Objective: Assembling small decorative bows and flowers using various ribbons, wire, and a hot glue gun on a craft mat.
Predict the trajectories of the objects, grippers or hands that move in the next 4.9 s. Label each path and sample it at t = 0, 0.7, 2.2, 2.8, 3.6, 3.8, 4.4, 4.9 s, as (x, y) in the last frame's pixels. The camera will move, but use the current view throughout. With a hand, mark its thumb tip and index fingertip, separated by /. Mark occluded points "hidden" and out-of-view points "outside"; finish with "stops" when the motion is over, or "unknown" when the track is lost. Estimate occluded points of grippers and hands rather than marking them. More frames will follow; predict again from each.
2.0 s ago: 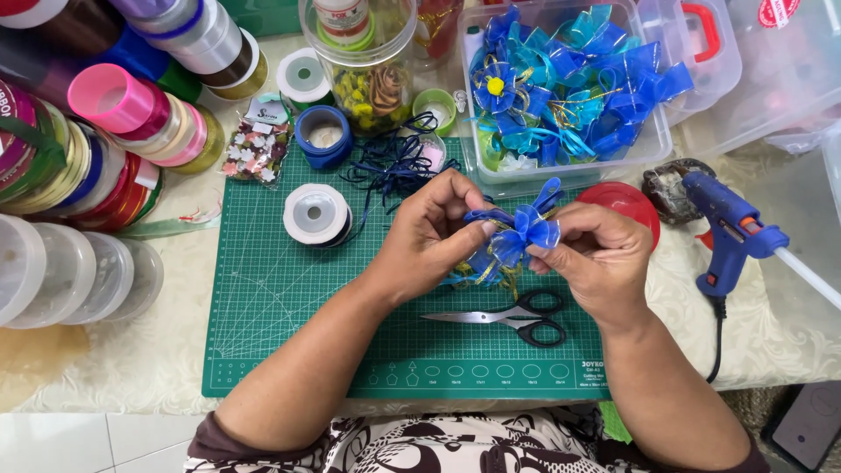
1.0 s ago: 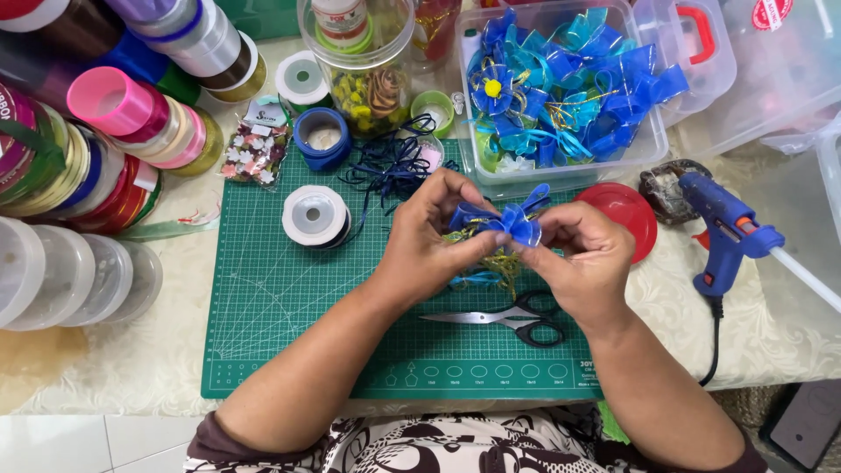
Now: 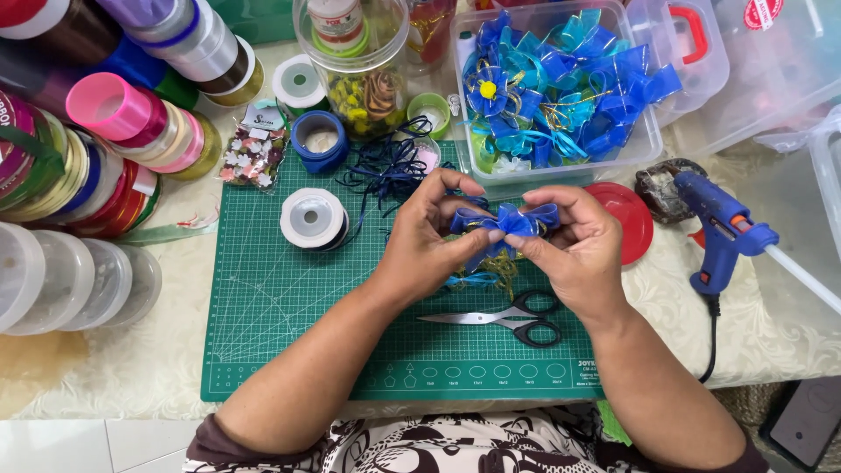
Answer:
blue organza ribbon bow: (507, 221) (507, 223) (464, 185) (438, 181) (244, 110) (228, 106) stops
left hand: (495, 234)/(478, 191) (492, 233)/(481, 179) (460, 194)/(423, 133) (439, 183)/(394, 117) (254, 119)/(198, 103) (234, 121)/(186, 105) (243, 123)/(199, 108) (244, 125)/(201, 110)
right hand: (508, 237)/(530, 195) (504, 232)/(530, 204) (465, 199)/(482, 158) (539, 169)/(559, 142) (480, 38)/(458, 22) outside/(341, 10) (360, 52)/(339, 71) (359, 58)/(354, 67)

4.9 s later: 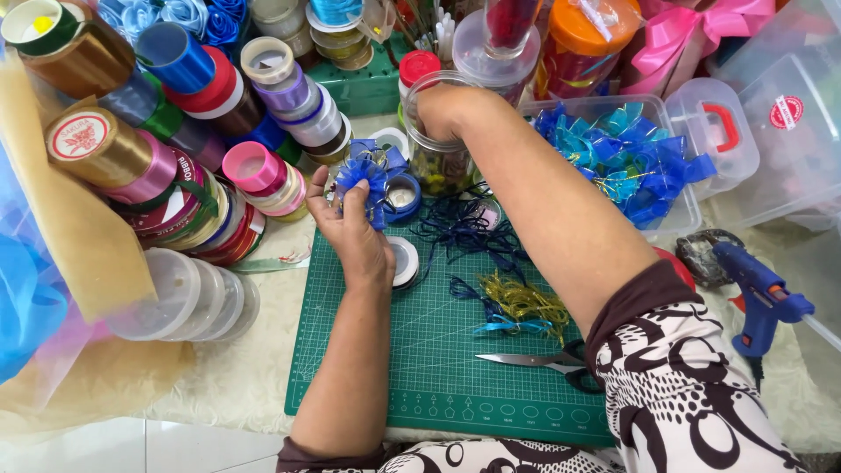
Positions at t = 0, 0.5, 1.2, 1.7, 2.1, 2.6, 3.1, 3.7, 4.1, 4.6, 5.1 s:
blue organza ribbon bow: (367, 173) (370, 173) (448, 189) (517, 260) (526, 275) stops
small yellow flower: hidden hidden (502, 113) (567, 233) (546, 257) (541, 255) (544, 256) (466, 221) (513, 333) (521, 332) (522, 315)
blue hot glue gun: (761, 290) (761, 290) (761, 290) (761, 290) (761, 290) (761, 290) (761, 290) (761, 290) (757, 292) (748, 337) (625, 372)
left hand: (360, 184)/(326, 170) (361, 184)/(326, 174) (442, 204)/(408, 167) (532, 271)/(519, 217) (541, 264)/(529, 222) (538, 261)/(522, 215) (540, 261)/(520, 210) (459, 227)/(417, 175) (509, 343)/(481, 296) (517, 339)/(485, 294) (514, 322)/(477, 278)
right hand: (442, 131)/(436, 137) (440, 153)/(437, 150) (488, 121)/(507, 103) (566, 243)/(571, 221) (545, 264)/(550, 238) (545, 268)/(553, 235) (551, 267)/(558, 237) (764, 364)/(789, 367) (732, 308)/(744, 296) (719, 355)/(704, 339) (610, 390)/(592, 383)

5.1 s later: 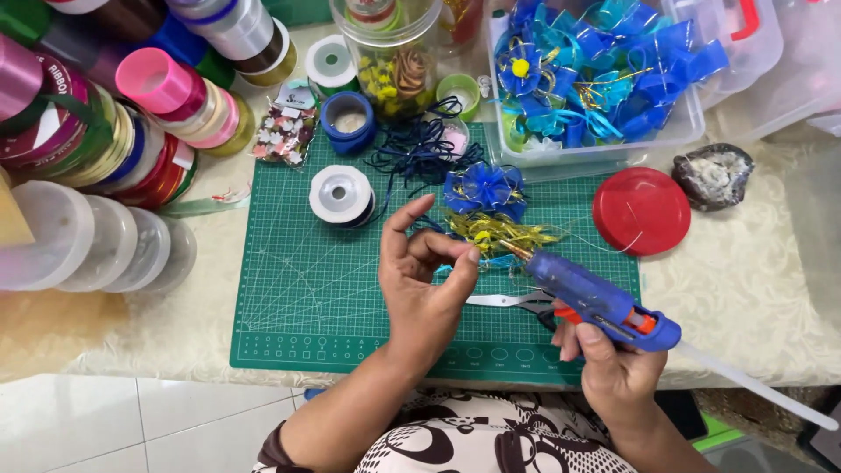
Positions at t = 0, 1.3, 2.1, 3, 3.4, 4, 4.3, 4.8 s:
small yellow flower: (482, 242) (483, 243) (487, 245) (491, 246) (494, 246) (495, 245) (496, 251) (466, 255)
blue hot glue gun: (602, 302) (586, 311) (587, 312) (597, 313) (602, 311) (603, 312) (615, 304) (783, 208)
left hand: (472, 250)/(430, 201) (477, 256)/(433, 209) (475, 255)/(431, 208) (482, 260)/(436, 211) (482, 257)/(439, 208) (484, 252)/(443, 203) (484, 256)/(448, 204) (455, 258)/(424, 205)
right hand: (585, 324)/(567, 319) (573, 326)/(575, 333) (574, 330)/(569, 325) (580, 328)/(579, 325) (583, 326)/(582, 326) (586, 334)/(583, 317) (597, 324)/(591, 312) (760, 224)/(748, 225)

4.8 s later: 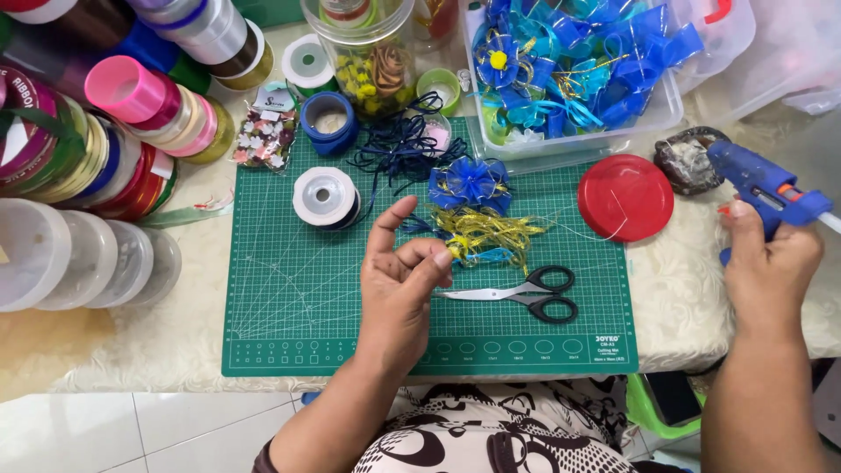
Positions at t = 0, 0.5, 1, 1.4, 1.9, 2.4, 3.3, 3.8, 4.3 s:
blue organza ribbon bow: (470, 185) (470, 185) (470, 185) (470, 185) (470, 185) (470, 185) (495, 182) (497, 192) (502, 192)
small yellow flower: (456, 250) (472, 246) (506, 266) (511, 270) (523, 268) (550, 256) (514, 217) (512, 212) (511, 211)
left hand: (445, 253)/(412, 202) (464, 254)/(463, 208) (498, 271)/(464, 217) (500, 277)/(470, 225) (510, 280)/(465, 215) (439, 160)/(420, 204) (459, 168)/(448, 180) (463, 176)/(453, 188) (467, 184)/(460, 189)
right hand: (745, 204)/(734, 205) (747, 268)/(766, 277) (523, 285)/(516, 292) (520, 276)/(520, 284) (530, 273)/(533, 279) (561, 259)/(560, 259) (522, 215)/(524, 211) stops

